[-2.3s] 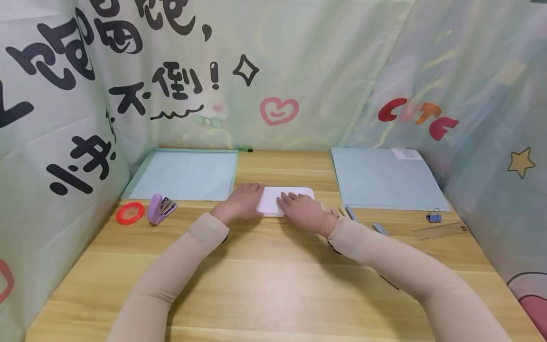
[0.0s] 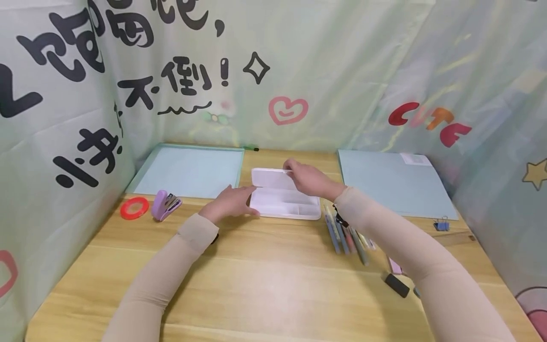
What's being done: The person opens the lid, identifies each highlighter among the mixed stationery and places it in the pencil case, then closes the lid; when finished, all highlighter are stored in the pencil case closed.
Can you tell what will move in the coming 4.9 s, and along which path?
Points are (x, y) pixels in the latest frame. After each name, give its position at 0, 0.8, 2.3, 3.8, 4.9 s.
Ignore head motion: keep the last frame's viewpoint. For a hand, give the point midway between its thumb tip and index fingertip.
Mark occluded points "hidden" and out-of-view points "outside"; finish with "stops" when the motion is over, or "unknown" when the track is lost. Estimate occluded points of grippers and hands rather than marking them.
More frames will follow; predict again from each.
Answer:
gray-blue highlighter: (332, 235) (332, 235) (334, 230) (296, 201) (296, 201)
pale yellow highlighter: (332, 220) (332, 220) (332, 220) hidden (330, 206)
right hand: (290, 172) (292, 165) (339, 227) (323, 202) (344, 215)

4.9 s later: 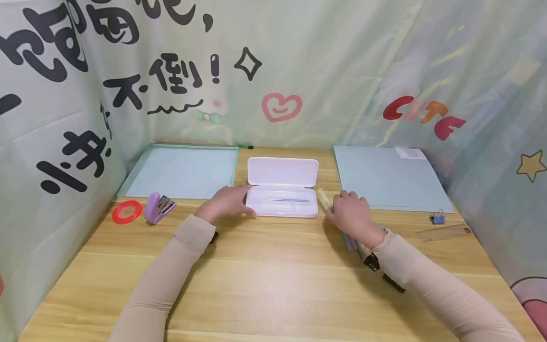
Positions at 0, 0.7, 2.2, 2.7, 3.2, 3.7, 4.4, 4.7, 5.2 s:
pale yellow highlighter: (327, 203) (293, 190) (291, 198) stops
light blue highlighter: (347, 239) hidden (343, 231) (340, 216) (313, 191) (292, 195) stops
right hand: (341, 212) (307, 192) (347, 228) (345, 217) (322, 195) (296, 195) (296, 194) (299, 196) (328, 198)

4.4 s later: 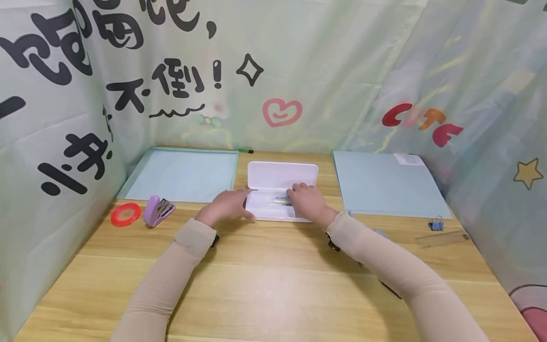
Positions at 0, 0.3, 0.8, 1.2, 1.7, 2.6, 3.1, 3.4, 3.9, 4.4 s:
coral pink highlighter: (349, 240) (349, 240) (349, 240) (349, 240) (348, 234) (333, 205) (308, 193) (294, 196) stops
right hand: (296, 198) (298, 200) (327, 202) (348, 217) (351, 228) (341, 211) (317, 195) (300, 195) (298, 198) (321, 202)

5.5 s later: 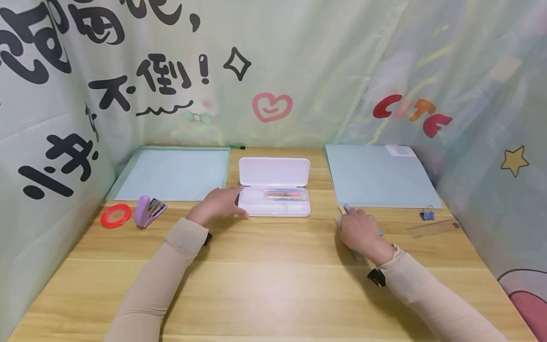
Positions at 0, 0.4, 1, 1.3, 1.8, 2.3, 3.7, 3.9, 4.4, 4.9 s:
gray-green highlighter: (347, 237) (331, 217) (288, 195) (282, 197) stops
tan yellow highlighter: (343, 212) hidden hidden hidden hidden hidden (308, 193) (283, 192) stops
right hand: (349, 227) (336, 217) (294, 195) (285, 196) (294, 196) (339, 210) (313, 197) (294, 192) (292, 193) (316, 194)

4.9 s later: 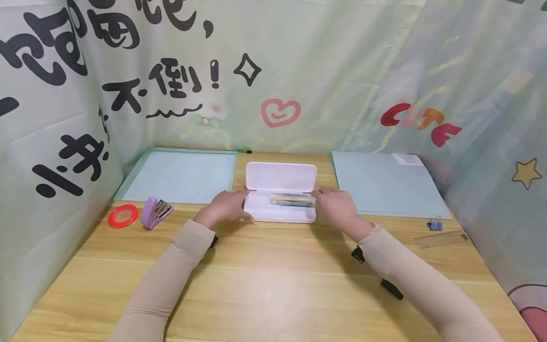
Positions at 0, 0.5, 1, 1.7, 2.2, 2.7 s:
periwinkle blue highlighter: hidden hidden (359, 223) (337, 211) (290, 196) (287, 197)
right hand: (323, 200) (357, 211) (369, 234) (348, 217) (299, 195) (300, 191)

